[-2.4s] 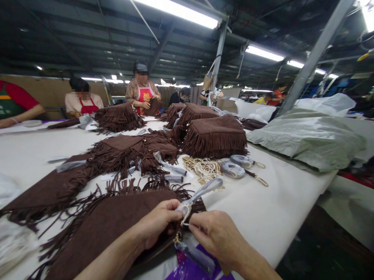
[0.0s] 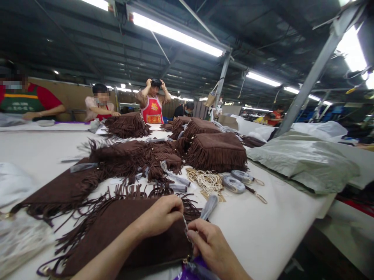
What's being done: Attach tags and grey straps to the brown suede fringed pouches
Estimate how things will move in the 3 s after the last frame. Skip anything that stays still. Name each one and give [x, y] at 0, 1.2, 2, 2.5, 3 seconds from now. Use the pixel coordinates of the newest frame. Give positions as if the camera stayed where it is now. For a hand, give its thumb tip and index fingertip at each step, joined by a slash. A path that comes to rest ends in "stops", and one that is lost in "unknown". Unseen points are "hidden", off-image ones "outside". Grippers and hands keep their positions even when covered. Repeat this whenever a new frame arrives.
kraft paper tag with string: [195, 249] [196, 246] [204, 257] [199, 240] [200, 241]
left hand: [180, 217]/[181, 220] [187, 223]/[186, 226] [186, 222]/[184, 220] [196, 238]/[195, 233] [204, 253]/[199, 231]
right hand: [189, 231]/[187, 240] [190, 224]/[193, 236] [209, 268]/[205, 254] [209, 238]/[207, 246] [201, 234]/[193, 230]

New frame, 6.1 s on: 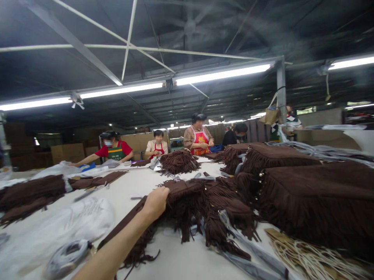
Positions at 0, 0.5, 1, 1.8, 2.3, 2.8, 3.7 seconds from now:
brown suede fringed pouch: [182, 196] outside outside outside outside outside outside
left hand: [163, 201]/[168, 200] outside [165, 279]/[165, 279] outside outside outside outside

